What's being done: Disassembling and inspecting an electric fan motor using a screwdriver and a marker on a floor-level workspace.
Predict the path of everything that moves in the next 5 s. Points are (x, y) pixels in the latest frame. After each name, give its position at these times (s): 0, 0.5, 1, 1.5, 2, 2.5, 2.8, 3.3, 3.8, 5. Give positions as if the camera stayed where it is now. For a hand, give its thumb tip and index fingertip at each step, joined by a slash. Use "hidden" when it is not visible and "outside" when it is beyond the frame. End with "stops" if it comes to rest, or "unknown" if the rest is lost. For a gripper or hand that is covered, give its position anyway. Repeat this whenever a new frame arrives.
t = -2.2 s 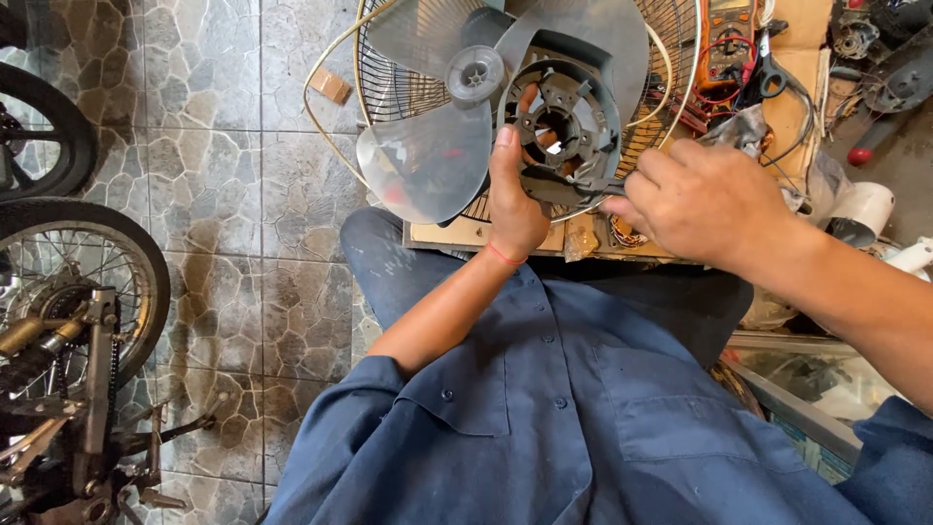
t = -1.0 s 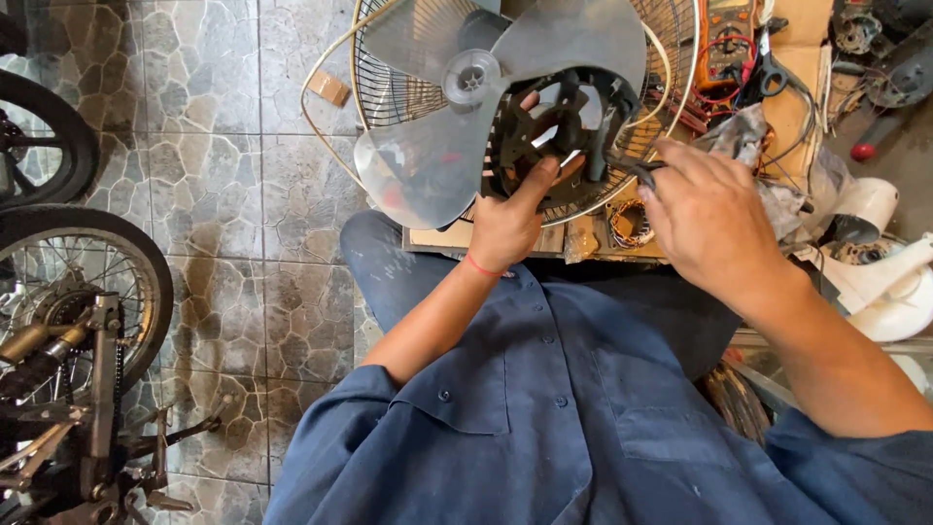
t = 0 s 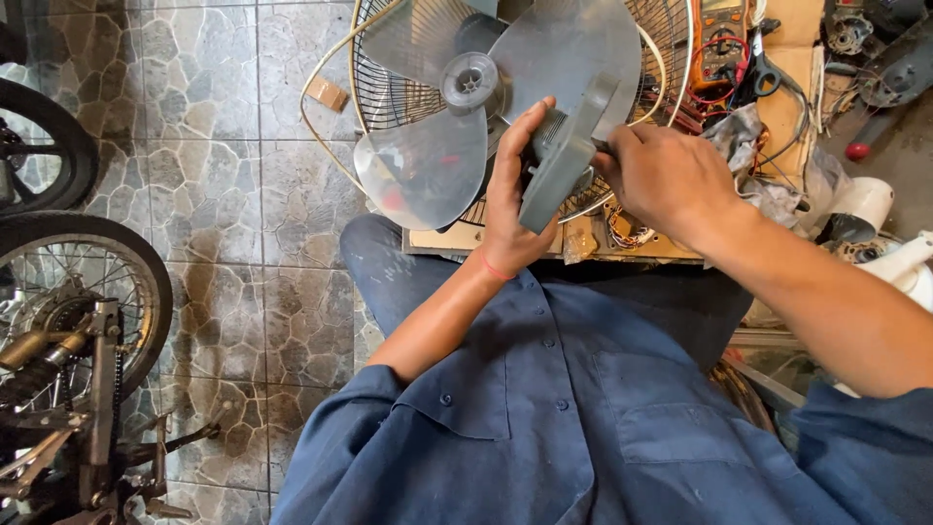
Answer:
grey plastic motor housing cover: (566, 152) (566, 145) (577, 158) (569, 151) (570, 134) (562, 121) (555, 125) (561, 129) (551, 127) (546, 161)
black-handled cutting pliers: (604, 149) (618, 159) (614, 156) (608, 150) (626, 168) (653, 175) (671, 166) (693, 165) (655, 188) (623, 177)
left hand: (560, 173)/(539, 105) (559, 166)/(537, 102) (563, 184)/(548, 111) (569, 175)/(544, 108) (559, 167)/(545, 106) (554, 157)/(549, 107) (534, 152)/(552, 113) (509, 141)/(548, 121) (507, 130)/(543, 117) (609, 203)/(601, 176)
right hand: (607, 151)/(620, 155) (630, 166)/(642, 151) (632, 171)/(636, 172) (608, 154)/(628, 155) (624, 172)/(641, 163) (651, 186)/(656, 166) (680, 182)/(665, 183) (694, 214)/(678, 173) (651, 226)/(659, 196) (636, 212)/(640, 188)

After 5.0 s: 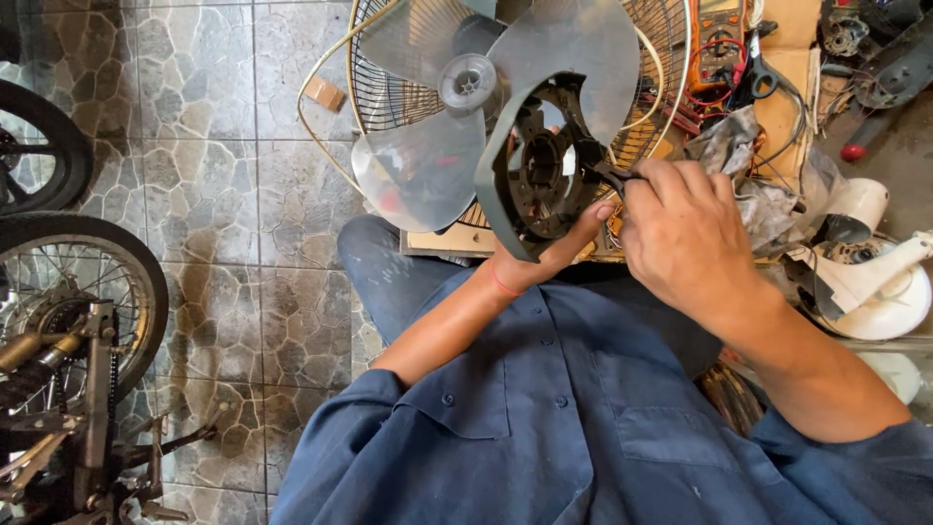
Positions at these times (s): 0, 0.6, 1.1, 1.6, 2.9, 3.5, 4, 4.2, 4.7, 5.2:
grey plastic motor housing cover: (539, 163) (536, 163) (534, 163) (530, 156) (553, 140) (555, 145) (579, 134) (566, 119) (560, 129) (552, 127)
black-handled cutting pliers: (617, 178) (620, 173) (624, 174) (612, 171) (640, 161) (621, 196) (600, 216) (616, 213) (617, 181) (600, 194)
left hand: (602, 205)/(594, 178) (611, 211)/(534, 141) (603, 207)/(521, 139) (584, 194)/(519, 134) (486, 114)/(526, 99) (491, 98)/(555, 119) (558, 169)/(559, 107) (531, 132)/(548, 105) (513, 117)/(552, 118) (513, 122)/(544, 114)
right hand: (630, 214)/(633, 190) (615, 190)/(642, 185) (608, 189)/(640, 164) (617, 176)/(642, 164) (671, 150)/(664, 122) (617, 214)/(657, 188) (611, 220)/(629, 241) (606, 232)/(629, 241) (656, 179)/(649, 160) (604, 201)/(644, 194)

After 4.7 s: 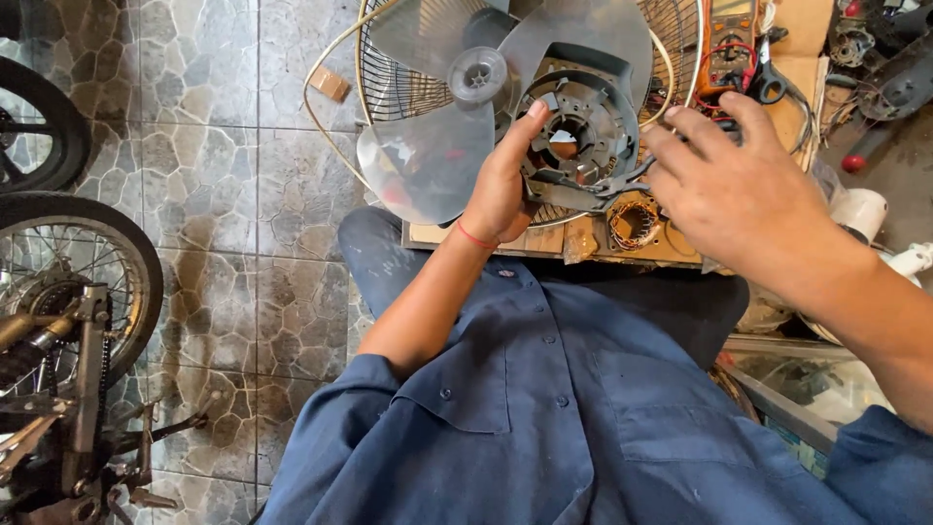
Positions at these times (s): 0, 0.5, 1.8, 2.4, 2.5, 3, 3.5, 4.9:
grey plastic motor housing cover: (577, 125) (569, 122) (561, 121) (565, 115) (568, 111) (557, 105) (564, 115) (550, 123)
black-handled cutting pliers: (633, 179) (612, 193) (615, 175) (600, 182) (599, 180) (592, 188) (636, 172) (593, 180)
left hand: (531, 111)/(569, 114) (531, 115)/(560, 110) (539, 117)/(556, 115) (578, 120)/(568, 118) (585, 126)/(564, 111) (573, 161)/(530, 96) (511, 107)/(549, 95) (505, 122)/(522, 104)
right hand: (673, 179)/(666, 160) (616, 200)/(657, 195) (641, 173)/(654, 159) (604, 183)/(637, 162) (601, 180)/(636, 165) (603, 191)/(608, 228) (649, 178)/(666, 169) (607, 176)/(629, 167)

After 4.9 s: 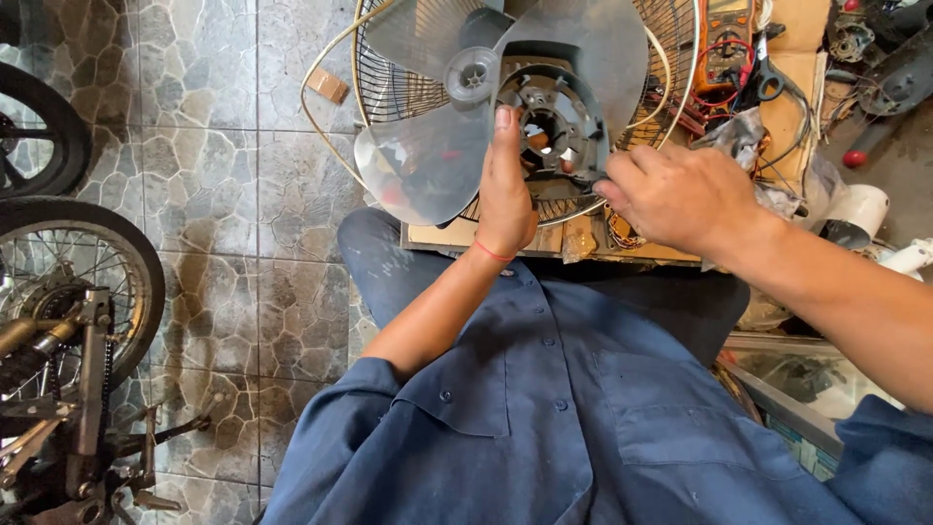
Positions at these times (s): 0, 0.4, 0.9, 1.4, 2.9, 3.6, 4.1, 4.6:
grey plastic motor housing cover: (548, 122) (524, 118) (522, 107) (554, 119) (558, 124) (557, 128) (559, 122) (554, 120)
black-handled cutting pliers: (592, 179) (590, 175) (617, 184) (621, 168) (616, 175) (619, 178) (615, 179) (602, 180)
left hand: (502, 123)/(520, 104) (550, 163)/(497, 121) (483, 124)/(483, 107) (490, 111)/(530, 92) (498, 112)/(535, 102) (509, 116)/(550, 105) (508, 117)/(548, 106) (495, 116)/(540, 101)
right hand: (606, 176)/(628, 167) (602, 172)/(619, 176) (604, 196)/(628, 170) (641, 181)/(661, 167) (654, 181)/(656, 173) (641, 189)/(645, 175) (648, 192)/(649, 179) (606, 190)/(646, 189)

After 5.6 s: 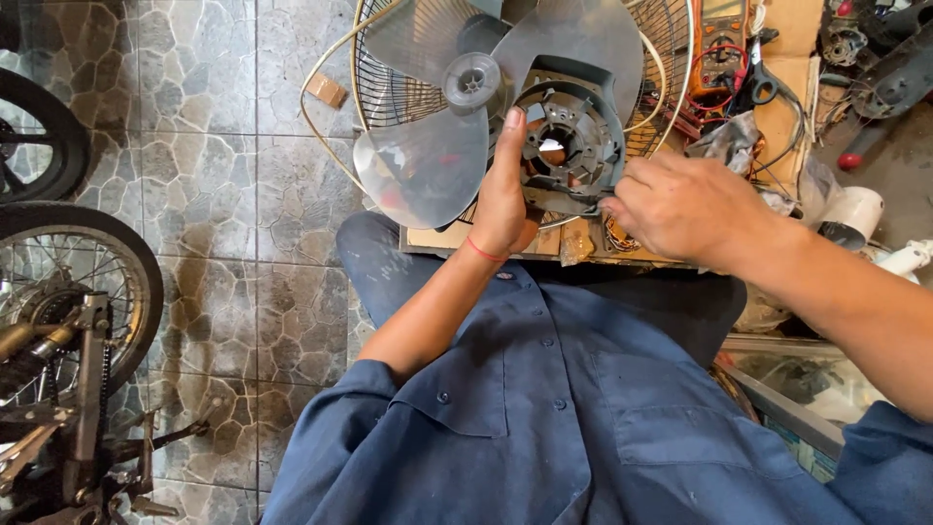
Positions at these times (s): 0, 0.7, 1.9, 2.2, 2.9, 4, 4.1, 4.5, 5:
grey plastic motor housing cover: (566, 136) (531, 116) (557, 126) (561, 128) (526, 116) (545, 104) (546, 109) (566, 123) (578, 135)
black-handled cutting pliers: (596, 201) (598, 182) (594, 186) (592, 191) (592, 179) (616, 186) (616, 179) (627, 167) (616, 184)
left hand: (509, 118)/(553, 116) (515, 129)/(500, 102) (491, 121)/(538, 108) (497, 121)/(536, 113) (556, 176)/(494, 125) (546, 163)/(512, 102) (535, 139)/(520, 100) (500, 105)/(562, 95) (513, 109)/(561, 106)
right hand: (610, 198)/(640, 198) (604, 196)/(629, 193) (618, 191)/(636, 185) (597, 205)/(633, 195) (594, 190)/(622, 205) (612, 196)/(633, 214) (631, 197)/(640, 190) (664, 163)/(665, 145) (651, 188)/(648, 162)

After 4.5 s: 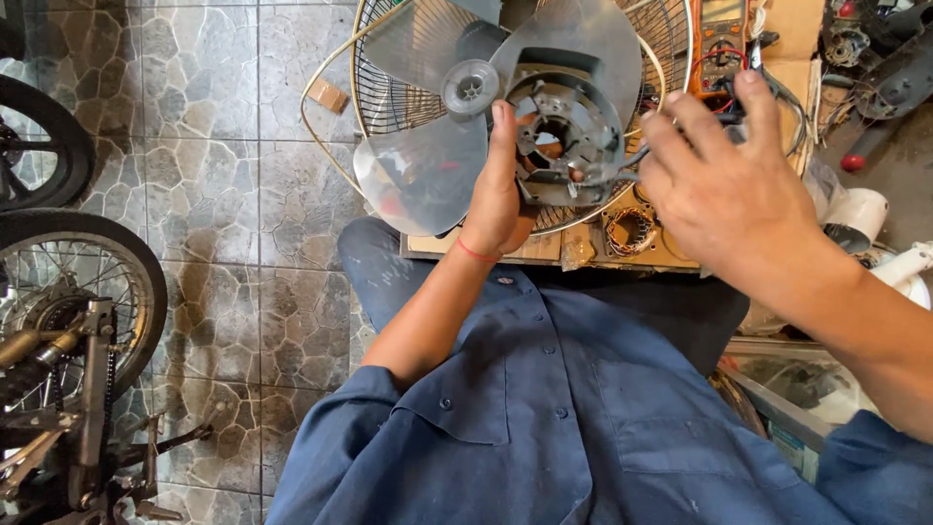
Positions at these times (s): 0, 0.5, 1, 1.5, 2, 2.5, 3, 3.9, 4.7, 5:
grey plastic motor housing cover: (563, 128) (575, 139) (554, 120) (557, 120) (562, 123) (556, 116) (545, 111) (559, 116) (564, 117) (567, 121)
black-handled cutting pliers: (624, 172) (613, 188) (615, 191) (610, 187) (597, 189) (591, 184) (604, 228) (604, 188) (606, 183) (602, 193)
left hand: (497, 110)/(559, 100) (510, 114)/(558, 110) (519, 133)/(541, 110) (539, 141)/(538, 113) (550, 145)/(546, 110) (583, 154)/(540, 104) (532, 141)/(515, 98) (544, 148)/(538, 108) (579, 156)/(548, 109) (563, 162)/(543, 115)
right hand: (661, 168)/(662, 149) (648, 192)/(645, 166) (646, 216)/(650, 195) (642, 200)/(652, 191) (606, 192)/(639, 180) (596, 196)/(621, 188) (591, 244)/(607, 238) (620, 204)/(645, 195) (624, 184)/(635, 183) (624, 193)/(635, 188)

